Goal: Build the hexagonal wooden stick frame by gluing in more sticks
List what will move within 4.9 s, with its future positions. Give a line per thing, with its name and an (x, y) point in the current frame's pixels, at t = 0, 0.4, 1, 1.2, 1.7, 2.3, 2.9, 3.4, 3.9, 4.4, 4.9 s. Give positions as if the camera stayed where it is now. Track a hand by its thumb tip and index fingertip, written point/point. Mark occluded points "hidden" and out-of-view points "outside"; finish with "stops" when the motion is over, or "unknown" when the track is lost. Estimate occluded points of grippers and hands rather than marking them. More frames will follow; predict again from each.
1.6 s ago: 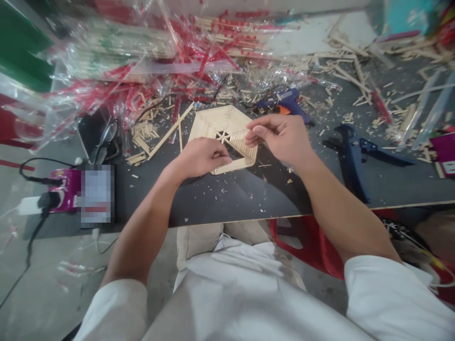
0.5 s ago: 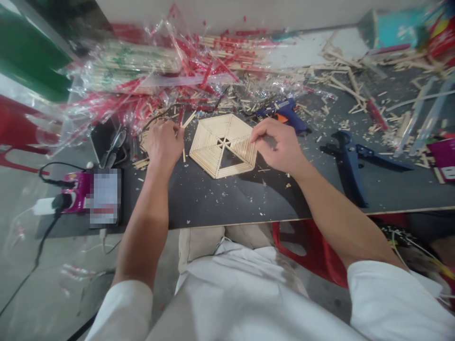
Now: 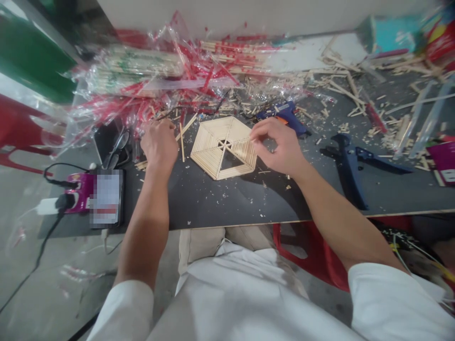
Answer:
longer wooden stick: (182, 142) (180, 132) (198, 124) (209, 135) (231, 145) (223, 139) (220, 138) (233, 153) (235, 156) (235, 138) (234, 137)
left hand: (176, 130)/(178, 132) (183, 134)/(182, 138) (200, 126)/(200, 128) (215, 135)/(215, 138) (245, 154)/(239, 158) (243, 154)/(241, 156) (238, 149)/(230, 155) (230, 160)/(233, 162) (228, 159)/(233, 155) (220, 142)/(221, 139) (214, 136)/(218, 138)
right hand: (254, 146)/(252, 146) (251, 144)/(249, 139) (254, 141)/(247, 147) (256, 137)/(246, 144) (238, 155)/(239, 154) (246, 148)/(242, 149) (251, 145)/(243, 148) (240, 160)/(237, 148) (237, 159)/(236, 159) (249, 138)/(250, 135) (251, 135)/(253, 134)

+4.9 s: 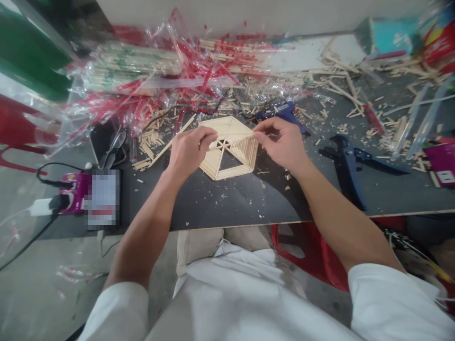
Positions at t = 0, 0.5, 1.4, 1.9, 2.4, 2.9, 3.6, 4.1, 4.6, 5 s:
longer wooden stick: (234, 137) (236, 157) (233, 165) (232, 166) (236, 165) (239, 164) (238, 165) (247, 148) stops
left hand: (213, 135)/(217, 138) (225, 148)/(223, 154) (227, 154)/(226, 156) (230, 156)/(229, 161) (233, 163)/(228, 166) (232, 163)/(226, 167) (231, 159)/(222, 169) stops
right hand: (250, 135)/(252, 134) (247, 156)/(251, 156) (246, 162)/(246, 167) (247, 162)/(246, 166) (247, 161)/(246, 166) (246, 163)/(248, 166) (247, 163)/(249, 164) (261, 146)/(266, 148) (263, 146)/(264, 148) (260, 147)/(262, 150)

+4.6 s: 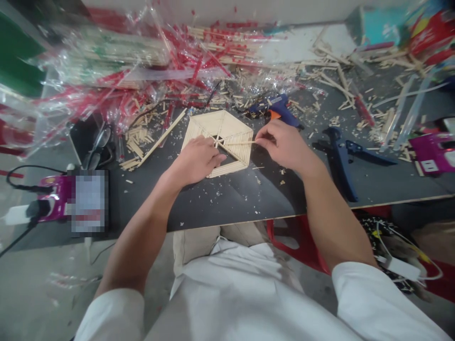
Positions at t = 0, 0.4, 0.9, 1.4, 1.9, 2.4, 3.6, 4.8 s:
longer wooden stick: (240, 143) (239, 144) hidden hidden hidden hidden (235, 141) (227, 160)
left hand: (224, 155)/(213, 168) (227, 157)/(215, 167) (222, 155)/(215, 165) (224, 153)/(216, 167) (226, 152)/(213, 166) (224, 153)/(212, 167) (223, 162)/(214, 168) (223, 155)/(221, 163)
right hand: (256, 141)/(258, 143) (254, 143)/(256, 145) (224, 168)/(224, 167) (225, 162)/(225, 166) (226, 162)/(226, 166) (226, 162)/(226, 165) (246, 146)/(248, 145) (244, 153)/(239, 157)

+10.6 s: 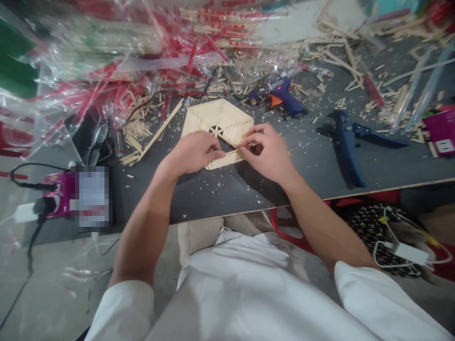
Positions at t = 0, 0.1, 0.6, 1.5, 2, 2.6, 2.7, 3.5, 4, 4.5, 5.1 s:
blue hand cutter: (350, 137) (350, 137) (350, 137) (350, 137) (350, 137) (350, 137) (350, 137) (349, 141) (263, 151) (256, 147) (255, 149)
longer wooden stick: (230, 152) (230, 152) (232, 151) (241, 144) (242, 143) (243, 143) (249, 142) (244, 124) (242, 125) (243, 132) (244, 133)
left hand: (223, 153)/(215, 160) (223, 152)/(215, 159) (224, 150)/(219, 158) (230, 150)/(233, 152) (225, 151)/(231, 151) (229, 151)/(233, 150) (231, 150)/(234, 150) (231, 136)/(231, 141) (232, 136)/(230, 137) (234, 141)/(231, 145) (233, 142)/(232, 144)
right hand: (241, 149)/(239, 149) (241, 148)/(239, 148) (245, 148)/(237, 148) (249, 145)/(242, 144) (248, 146)/(241, 144) (250, 144)/(243, 134) (259, 142)/(254, 124) (346, 150)/(348, 145) (259, 167)/(268, 175) (254, 163)/(255, 168) (252, 165)/(251, 167)

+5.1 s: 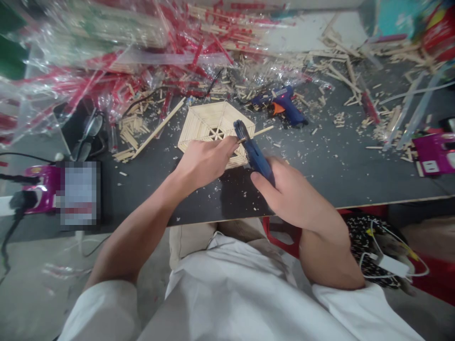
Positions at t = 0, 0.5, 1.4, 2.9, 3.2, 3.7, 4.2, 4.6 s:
blue hand cutter: (256, 156) (256, 157) (235, 143) (343, 140) (348, 137) stops
longer wooden stick: (245, 138) (246, 139) (214, 137) (226, 147) (226, 150) (232, 151) (233, 140) (236, 134)
left hand: (234, 147)/(232, 148) (234, 148)/(232, 149) (210, 141)/(204, 146) (222, 149)/(224, 152) (225, 151)/(226, 154) (224, 155)/(226, 153) (218, 145)/(220, 141) (186, 112)/(193, 121)
right hand: (252, 172)/(250, 173) (254, 171)/(252, 176) (230, 155)/(247, 173) (332, 144)/(363, 139) (271, 141)/(266, 136) (237, 152)/(237, 156) (239, 135)/(242, 142) (242, 133)/(245, 139)

